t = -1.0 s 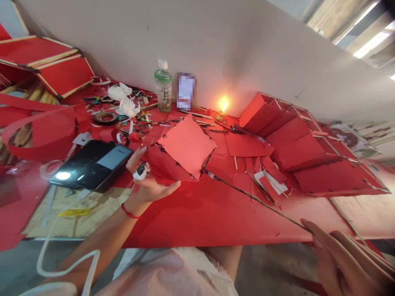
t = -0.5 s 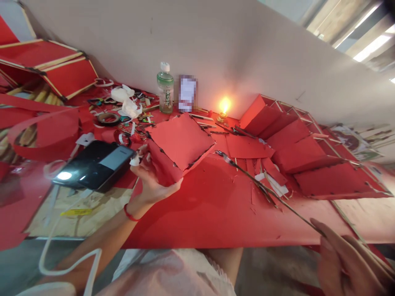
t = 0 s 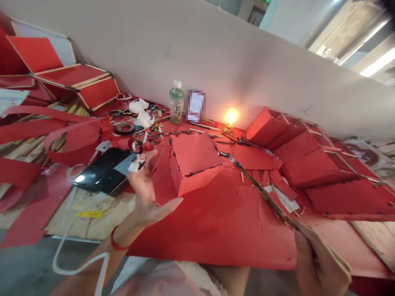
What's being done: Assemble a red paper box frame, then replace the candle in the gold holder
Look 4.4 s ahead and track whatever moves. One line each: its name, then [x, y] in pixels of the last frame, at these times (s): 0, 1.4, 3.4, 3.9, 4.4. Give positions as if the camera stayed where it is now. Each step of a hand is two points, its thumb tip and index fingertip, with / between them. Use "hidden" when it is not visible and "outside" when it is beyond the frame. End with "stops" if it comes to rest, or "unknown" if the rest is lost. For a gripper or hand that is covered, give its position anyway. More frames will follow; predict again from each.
red paper box: [194, 162] [195, 160] [194, 160] [193, 160] [204, 163]
long thin stick with blackened tip: [265, 196] [248, 203] hidden hidden [292, 194]
left hand: [177, 190]/[148, 155] [184, 175]/[188, 163] [177, 176]/[184, 167] [178, 176]/[181, 172] [199, 179]/[204, 164]

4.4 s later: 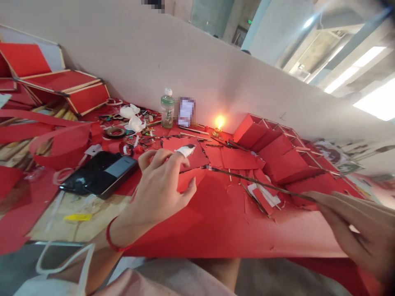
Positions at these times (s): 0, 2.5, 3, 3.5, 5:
long thin stick with blackened tip: [265, 184] hidden hidden hidden [231, 189]
left hand: [188, 174]/[191, 160] [188, 165]/[198, 150] [186, 165]/[195, 153] [192, 166]/[198, 156] [189, 165]/[199, 154]

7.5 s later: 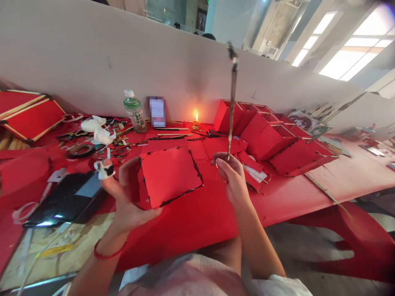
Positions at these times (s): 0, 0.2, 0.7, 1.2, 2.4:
red paper box: [168, 177] [161, 181] [152, 186] [150, 184] [158, 182]
long thin stick with blackened tip: [232, 107] [223, 106] [157, 99] [69, 162] [173, 81]
left hand: [166, 202]/[139, 159] [141, 181]/[142, 159] [133, 225]/[82, 194] [151, 206]/[142, 192] [162, 208]/[113, 186]
right hand: [216, 159]/[214, 156] [202, 169]/[203, 159] [181, 183]/[178, 174] [173, 186]/[168, 176] [198, 167]/[200, 154]

